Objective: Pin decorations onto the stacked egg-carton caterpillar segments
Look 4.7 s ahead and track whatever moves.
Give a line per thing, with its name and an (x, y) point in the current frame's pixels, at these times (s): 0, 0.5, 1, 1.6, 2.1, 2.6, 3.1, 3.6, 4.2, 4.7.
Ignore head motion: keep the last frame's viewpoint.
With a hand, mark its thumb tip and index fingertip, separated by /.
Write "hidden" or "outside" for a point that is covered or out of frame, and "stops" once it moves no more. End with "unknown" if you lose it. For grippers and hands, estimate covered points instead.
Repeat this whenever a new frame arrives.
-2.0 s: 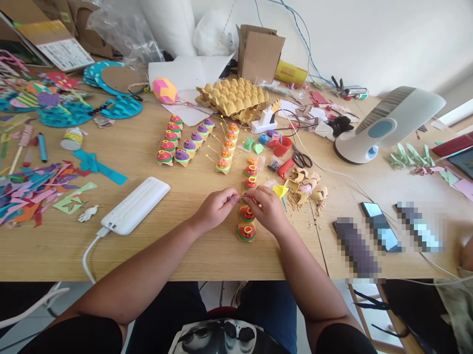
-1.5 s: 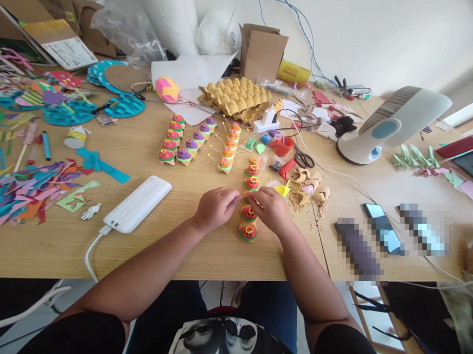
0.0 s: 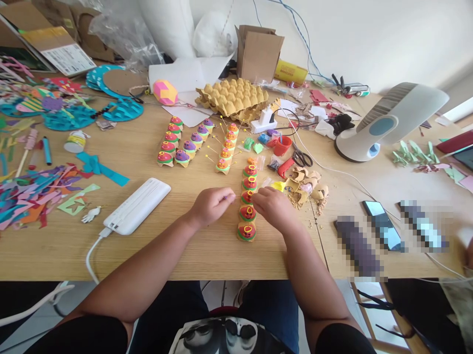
thin wooden toothpicks: (236, 197) (225, 187) (230, 188) (238, 197) (239, 196) (240, 198) (240, 201) (244, 199) (240, 194) (242, 199)
left hand: (233, 194)/(229, 203) (223, 187)/(222, 191) (224, 191)/(229, 185) (238, 200)/(244, 192) (237, 199)/(239, 198) (237, 199)/(236, 200) (238, 201)/(238, 203) (239, 198)/(237, 202) (237, 195)/(235, 197) (240, 201)/(239, 204)
right hand: (252, 199)/(256, 206) (289, 184)/(288, 190) (278, 182)/(276, 180) (241, 198)/(237, 197) (242, 198)/(240, 197) (242, 199)/(241, 200) (245, 199)/(248, 206) (257, 190)/(259, 197) (276, 179)/(274, 180) (246, 200)/(243, 199)

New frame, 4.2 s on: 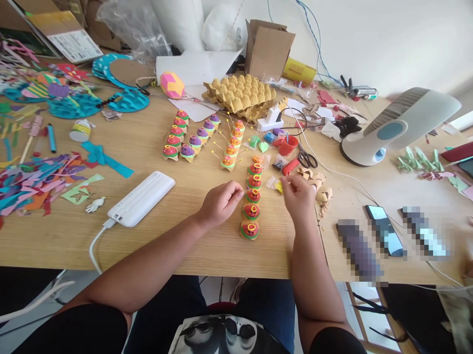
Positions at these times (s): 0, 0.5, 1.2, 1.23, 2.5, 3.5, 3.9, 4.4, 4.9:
thin wooden toothpicks: (245, 192) (247, 197) (240, 190) (241, 190) (233, 188) (240, 186) (247, 187) (243, 185) (250, 191)
left hand: (242, 192)/(240, 195) (244, 199)/(243, 202) (236, 190)/(237, 194) (236, 190)/(238, 194) (229, 189)/(227, 191) (236, 186)/(236, 187) (242, 190)/(240, 191) (238, 186)/(237, 188) (245, 192)/(244, 192)
right hand: (282, 179)/(279, 179) (251, 198)/(248, 197) (289, 179)/(291, 173) (285, 179)/(286, 173) (294, 173)/(296, 188) (257, 186)/(257, 180) (255, 189)/(251, 187) (295, 175)/(290, 177) (252, 193)/(251, 189)

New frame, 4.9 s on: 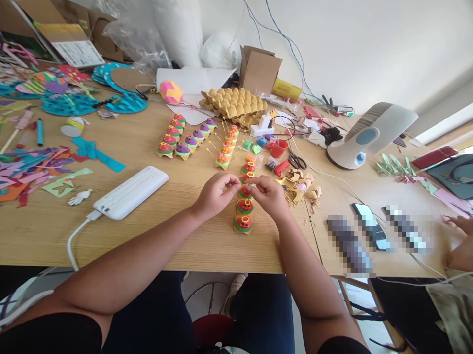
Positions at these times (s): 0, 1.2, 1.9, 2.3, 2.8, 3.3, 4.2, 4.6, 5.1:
thin wooden toothpicks: (244, 184) (245, 183) (226, 186) (226, 186) (224, 185) (222, 186) hidden hidden hidden
left hand: (239, 184)/(238, 186) (240, 184)/(240, 187) (219, 184)/(220, 185) (231, 200)/(225, 187) (221, 187)/(220, 189) (215, 179)/(216, 180) (224, 181)/(224, 180) stops
right hand: (246, 185)/(245, 182) (254, 184)/(249, 184) (283, 175)/(281, 177) (282, 178)/(280, 174) (283, 178)/(277, 174) (272, 172)/(273, 176) (268, 168)/(267, 184) (275, 167)/(274, 171) (295, 164)/(296, 173)

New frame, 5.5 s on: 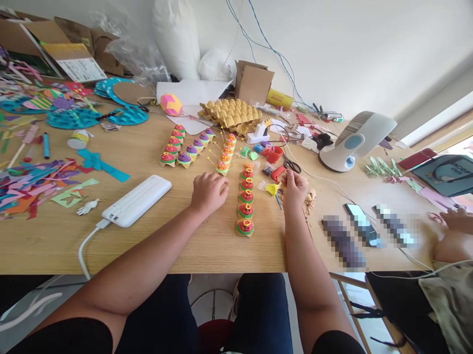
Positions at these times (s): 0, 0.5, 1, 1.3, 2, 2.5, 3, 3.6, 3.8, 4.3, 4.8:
right hand: (289, 171)/(286, 172) (275, 188)/(278, 192) (283, 237)/(279, 234) (272, 251)/(278, 230) (293, 209)/(299, 193) (291, 209)/(299, 194) (283, 186)/(281, 185) (267, 173)/(264, 174) (267, 170)/(263, 168) (264, 147)/(261, 149) (267, 141)/(267, 138)

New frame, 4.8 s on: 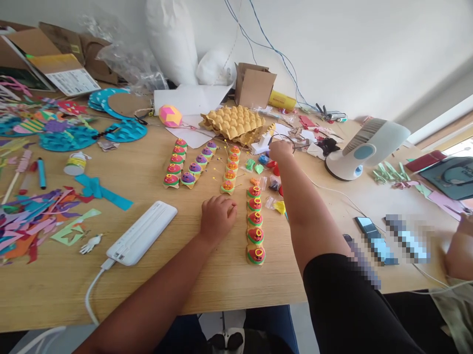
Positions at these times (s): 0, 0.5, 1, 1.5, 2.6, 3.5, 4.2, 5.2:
small plastic bag of purple clay: hidden hidden hidden hidden (285, 252) (257, 280) (251, 284) (251, 289)
left hand: (235, 207)/(234, 207) (235, 208)/(235, 208) (235, 208)/(235, 208) (234, 208)/(234, 208) (236, 207)/(237, 202) (246, 286)/(242, 290) (248, 292)/(242, 296) (246, 292)/(236, 302)
right hand: (271, 152)/(271, 149) (270, 151)/(271, 149) (265, 154)/(267, 151) (270, 153)/(265, 150) (295, 252)/(289, 252) (252, 302)/(258, 281) (242, 298)/(246, 277) (239, 312)/(241, 285)

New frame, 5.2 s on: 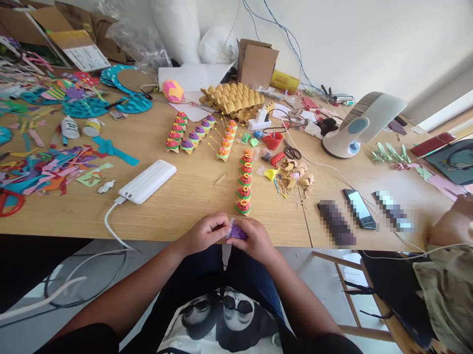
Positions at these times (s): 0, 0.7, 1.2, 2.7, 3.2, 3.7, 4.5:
left hand: (231, 227)/(224, 236) (227, 224)/(222, 233) (234, 243)/(227, 248) (229, 225)/(226, 234) (225, 223)/(223, 223) (229, 222)/(230, 222) (229, 222)/(233, 224)
right hand: (225, 242)/(229, 226) (237, 240)/(237, 235) (225, 252)/(238, 250) (239, 237)/(248, 243) (232, 235)/(233, 218) (236, 231)/(235, 211) (235, 234)/(232, 213)

